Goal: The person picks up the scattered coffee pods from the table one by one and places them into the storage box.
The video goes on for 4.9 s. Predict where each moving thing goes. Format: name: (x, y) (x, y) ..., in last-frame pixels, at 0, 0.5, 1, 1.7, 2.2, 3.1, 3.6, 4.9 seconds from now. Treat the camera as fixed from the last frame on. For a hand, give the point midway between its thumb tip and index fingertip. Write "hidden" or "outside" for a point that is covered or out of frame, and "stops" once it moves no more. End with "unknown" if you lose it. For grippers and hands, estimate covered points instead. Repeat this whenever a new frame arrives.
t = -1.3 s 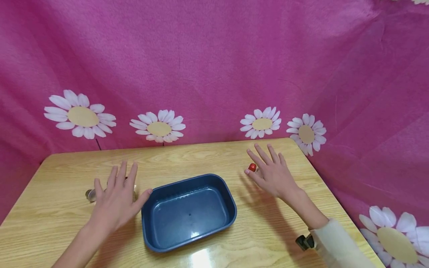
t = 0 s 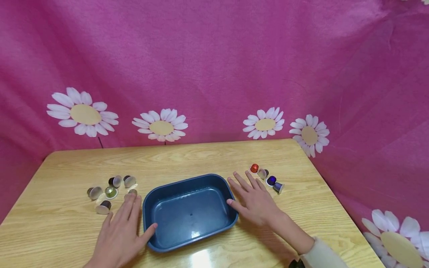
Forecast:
blue plastic storage box: (190, 212) (190, 212) (190, 212) (191, 211) (192, 208) (197, 191) (198, 186) (197, 177)

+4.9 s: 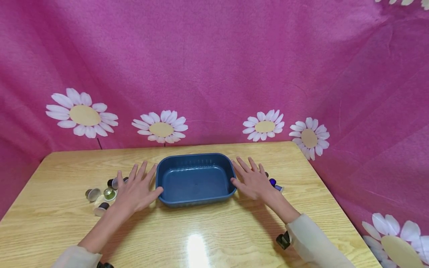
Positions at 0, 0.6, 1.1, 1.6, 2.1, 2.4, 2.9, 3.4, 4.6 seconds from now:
right hand: (234, 168) (233, 168) (225, 172) unknown

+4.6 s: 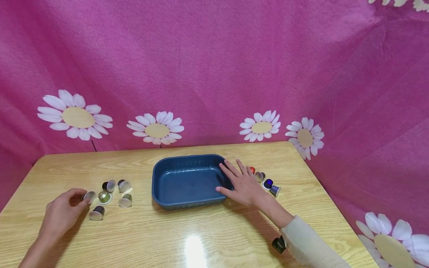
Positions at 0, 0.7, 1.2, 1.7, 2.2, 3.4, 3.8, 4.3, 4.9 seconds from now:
dark olive coffee pod: (88, 197) (99, 182) (132, 173) (161, 171) (179, 171) (199, 171) (203, 172) (206, 174) (207, 175)
left hand: (97, 193) (107, 179) (139, 171) (167, 169) (185, 169) (204, 165) (208, 167) (210, 169) (211, 171)

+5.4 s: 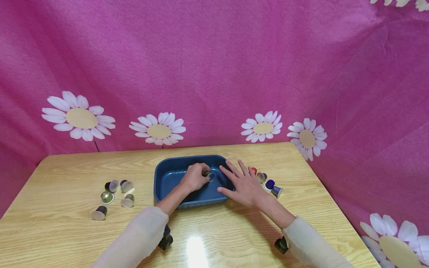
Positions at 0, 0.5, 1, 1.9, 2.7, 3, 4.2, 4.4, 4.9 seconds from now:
dark purple coffee pod: (99, 213) (99, 213) (99, 213) (99, 213) (99, 213) (99, 213) (101, 212) (100, 212) (105, 206)
left hand: (213, 171) (209, 168) (191, 167) (125, 184) (112, 204) (111, 206) (112, 207) (112, 207) (117, 202)

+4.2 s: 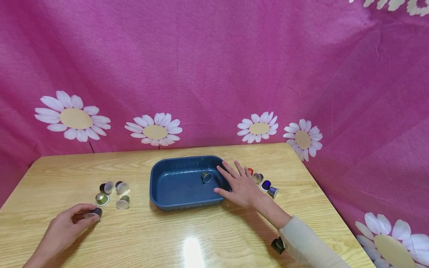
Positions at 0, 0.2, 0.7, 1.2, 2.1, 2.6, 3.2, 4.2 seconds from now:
dark purple coffee pod: (95, 214) (95, 214) (100, 207) (114, 193) (160, 175) (180, 172) (190, 173) (196, 177)
left hand: (107, 209) (107, 209) (112, 204) (125, 189) (170, 173) (190, 169) (199, 171) (203, 174)

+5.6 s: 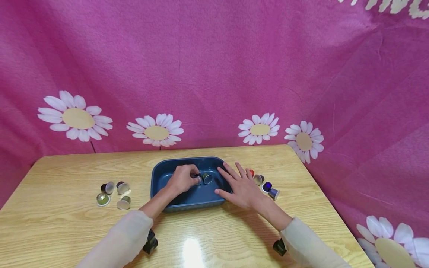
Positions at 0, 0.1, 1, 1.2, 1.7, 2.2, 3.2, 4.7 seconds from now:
left hand: (203, 175) (202, 174) (188, 159) (179, 157) (142, 162) (120, 174) (112, 194) (112, 192)

